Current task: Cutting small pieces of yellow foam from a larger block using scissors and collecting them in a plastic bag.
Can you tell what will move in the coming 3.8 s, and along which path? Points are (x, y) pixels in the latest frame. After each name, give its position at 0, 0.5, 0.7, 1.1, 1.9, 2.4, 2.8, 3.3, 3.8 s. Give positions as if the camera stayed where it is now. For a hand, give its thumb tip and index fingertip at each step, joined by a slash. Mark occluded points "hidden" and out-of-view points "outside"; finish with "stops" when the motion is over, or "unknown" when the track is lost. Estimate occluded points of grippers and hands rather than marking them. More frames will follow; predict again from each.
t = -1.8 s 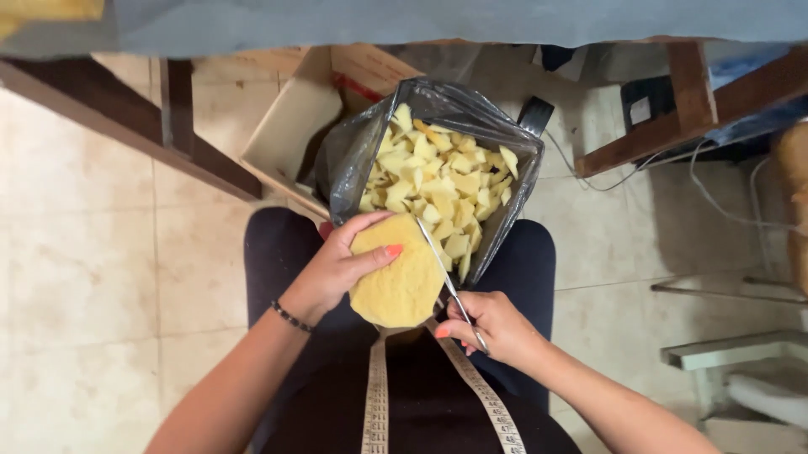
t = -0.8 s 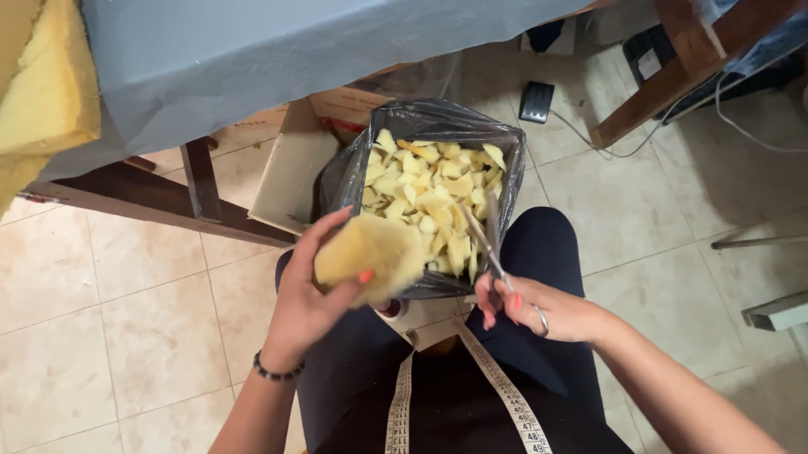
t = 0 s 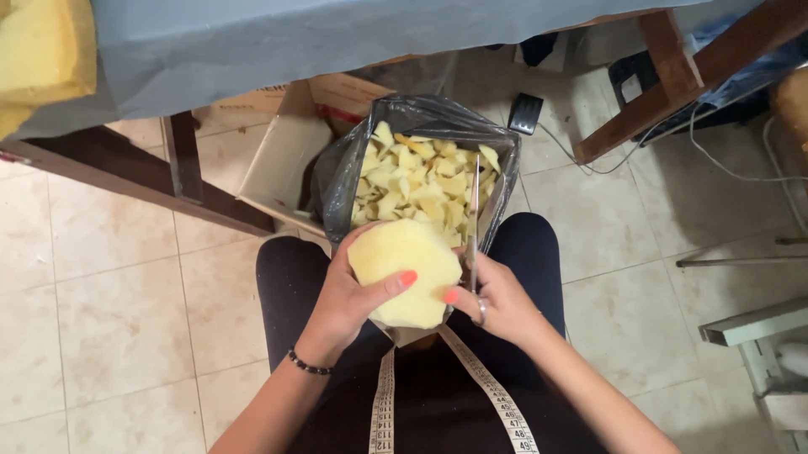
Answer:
round yellow foam block: (404, 272) (392, 271) (381, 262) (394, 276) (392, 311) (400, 307) (386, 306) (381, 301) (391, 293)
metal scissors: (473, 246) (460, 303) (448, 287) (452, 295) (457, 301) (449, 295) (443, 290) (431, 278) (431, 262)
left hand: (410, 279)/(389, 226) (394, 273)/(377, 227) (384, 261)/(362, 217) (401, 281)/(384, 231) (403, 291)/(407, 267) (406, 272)/(407, 251) (398, 271)/(403, 262) (393, 271)/(395, 230) (386, 271)/(394, 225)
right hand: (441, 291)/(444, 272) (439, 356)/(467, 306) (437, 339)/(471, 325) (443, 346)/(464, 311) (446, 356)/(437, 284) (434, 352)/(460, 307) (446, 348)/(467, 323) (429, 322)/(459, 306) (465, 291)/(457, 311)

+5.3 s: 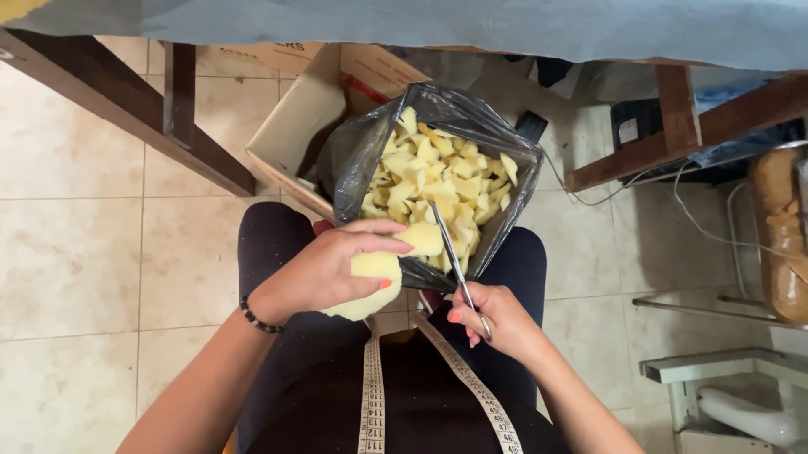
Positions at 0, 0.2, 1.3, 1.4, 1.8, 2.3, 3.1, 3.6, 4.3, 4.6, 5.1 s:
round yellow foam block: (366, 284) (366, 288) (389, 301) (387, 299) (388, 256) (414, 243) (537, 234) (533, 236) (456, 227) (416, 248) (400, 260)
metal scissors: (458, 272) (469, 293) (457, 280) (452, 274) (478, 256) (497, 253) (601, 255) (595, 259) (502, 247) (487, 280) (451, 265)
left hand: (383, 283)/(410, 249) (383, 283)/(412, 240) (414, 298)/(434, 252) (412, 295)/(430, 250) (412, 234)/(421, 192) (416, 209)/(407, 155) (433, 167)/(441, 147) (412, 187)/(430, 126) (482, 233)/(442, 160) (437, 243)/(425, 199) (435, 248)/(417, 209)
right hand: (445, 310)/(462, 319) (474, 330)/(469, 329) (444, 322)/(454, 306) (438, 317)/(458, 314) (492, 275)/(466, 301) (484, 286)/(460, 263) (544, 276)/(544, 279) (539, 278)/(543, 284) (443, 283)/(461, 257) (463, 322)/(480, 289) (435, 306)/(461, 307)

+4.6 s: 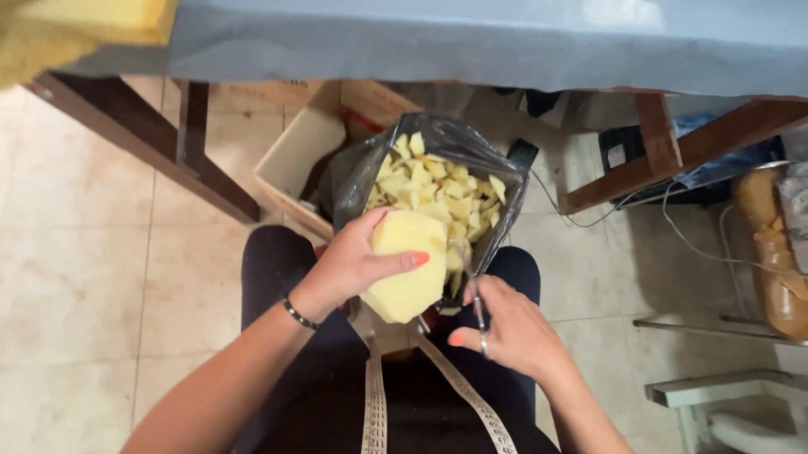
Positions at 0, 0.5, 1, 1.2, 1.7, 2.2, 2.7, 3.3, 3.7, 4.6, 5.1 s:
round yellow foam block: (405, 265) (392, 277) (384, 273) (376, 268) (395, 260) (377, 253) (406, 210) (556, 282) (595, 295) (552, 281) (485, 254)
metal scissors: (476, 296) (442, 283) (450, 276) (454, 279) (444, 271) (443, 252) (526, 200) (605, 251) (651, 287) (607, 277) (539, 246)
left hand: (424, 258)/(414, 219) (423, 264)/(408, 229) (411, 259)/(397, 231) (395, 255)/(384, 223) (412, 230)/(412, 221) (397, 218)/(394, 215) (409, 175)/(400, 153) (533, 236)/(550, 214) (433, 277)/(441, 260) (442, 273)/(441, 257) (494, 276)/(486, 219)
right hand: (453, 337)/(471, 307) (427, 324)/(453, 324) (438, 317)/(457, 322) (453, 320)/(457, 323) (431, 313)/(445, 305) (437, 281)/(447, 291) (502, 241)/(500, 240) (550, 308)/(548, 302) (582, 321)/(582, 321) (545, 313)/(546, 321) (479, 298)/(487, 264)

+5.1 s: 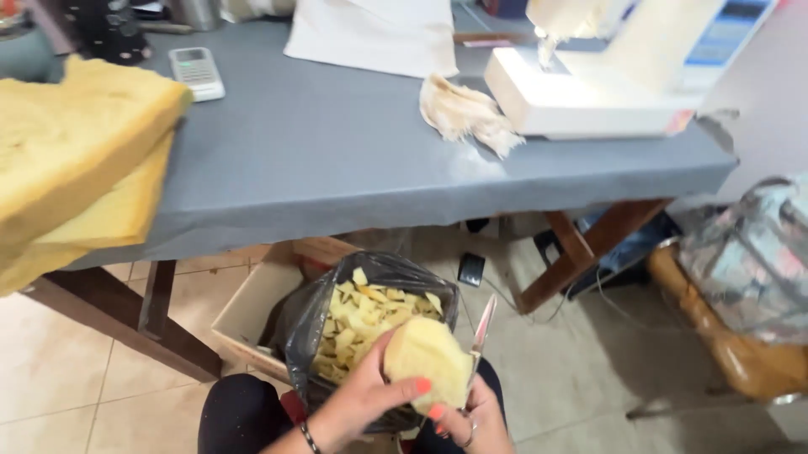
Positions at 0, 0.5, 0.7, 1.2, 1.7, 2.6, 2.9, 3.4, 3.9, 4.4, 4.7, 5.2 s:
round yellow foam block: (427, 363) (350, 365) (350, 366) (346, 382) (348, 382) (342, 397) (339, 397) (349, 406) (354, 406) (346, 402) (354, 404) (339, 395)
metal scissors: (477, 347) (456, 371) (446, 383) (418, 415) (417, 394) (422, 407) (422, 409) (417, 407) (417, 406) (422, 412) (413, 399) (419, 389)
left hand: (425, 381)/(419, 330) (335, 361)/(344, 334) (336, 368)/(335, 337) (340, 379)/(336, 347) (352, 369)/(351, 346) (349, 378)/(357, 352) (346, 379)/(351, 354) (357, 383)/(356, 360) (363, 381)/(359, 364) (350, 382)/(353, 357) (367, 385)/(369, 363) (353, 381)/(347, 351)
right hand: (433, 409)/(438, 373) (408, 324)/(398, 324) (378, 276)/(372, 284) outside/(416, 435) (405, 449)/(435, 435) outside (433, 447)/outside outside/(439, 421) (416, 448)/(439, 445) outside/(438, 438) outside/(432, 438) (431, 432)/(444, 437)

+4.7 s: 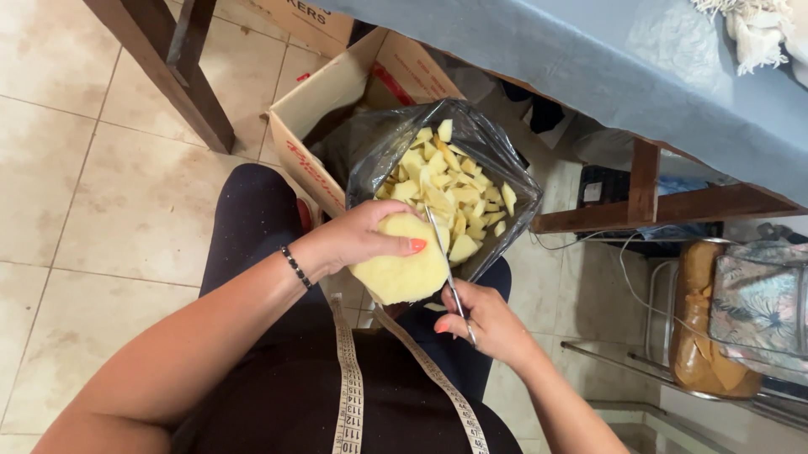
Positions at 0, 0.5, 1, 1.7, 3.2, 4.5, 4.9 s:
round yellow foam block: (399, 259) (393, 247) (452, 243) (406, 259) (390, 240) (400, 240) (394, 245)
metal scissors: (451, 277) (459, 271) (510, 234) (445, 304) (425, 277) (428, 284) (422, 279)
left hand: (425, 250)/(425, 226) (419, 243)/(413, 205) (445, 298)/(476, 261) (423, 258)/(417, 219) (412, 226)/(381, 206) (413, 227)/(395, 200) (416, 231)/(394, 204)
right hand: (434, 327)/(452, 316) (459, 315)/(461, 320) (471, 272)/(464, 268) (428, 354)/(441, 321) (402, 312)/(421, 318) (402, 316)/(412, 328) (396, 311)/(410, 319)

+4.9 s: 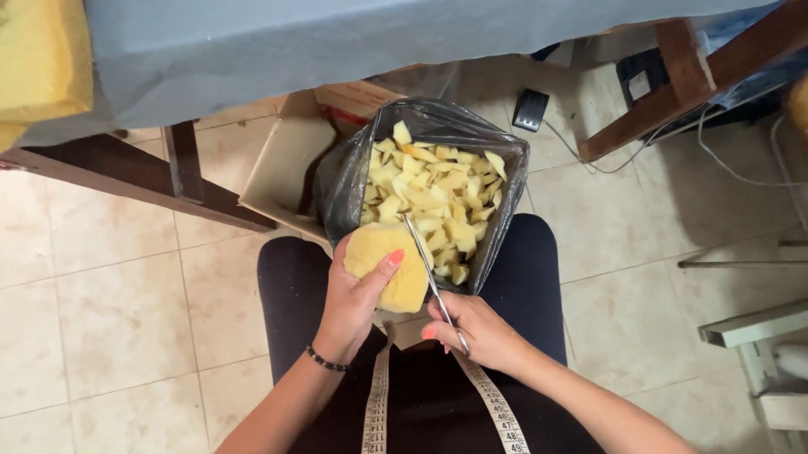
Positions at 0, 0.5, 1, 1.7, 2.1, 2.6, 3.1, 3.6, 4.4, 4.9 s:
round yellow foam block: (388, 267) (378, 260) (400, 278) (402, 294) (401, 286) (393, 284) (405, 288) (401, 283) (398, 279) (395, 272)
metal scissors: (434, 285) (448, 285) (441, 283) (450, 280) (444, 282) (451, 279) (447, 289) (452, 284) (443, 277) (456, 280)
left hand: (397, 248)/(376, 229) (382, 248)/(350, 217) (401, 257)/(382, 233) (414, 287)/(400, 239) (422, 270)/(413, 247) (401, 266)/(389, 239) (411, 282)/(403, 245) (407, 267)/(399, 243) (404, 272)/(394, 242) (397, 259)/(383, 231)
right hand: (418, 327)/(440, 326) (437, 338)/(456, 321) (426, 328)/(458, 311) (450, 348)/(482, 294) (441, 326)/(471, 308) (457, 318)/(478, 315) (442, 343)/(470, 313) (452, 318)/(470, 322) (436, 331)/(472, 299) (461, 325)/(480, 317)

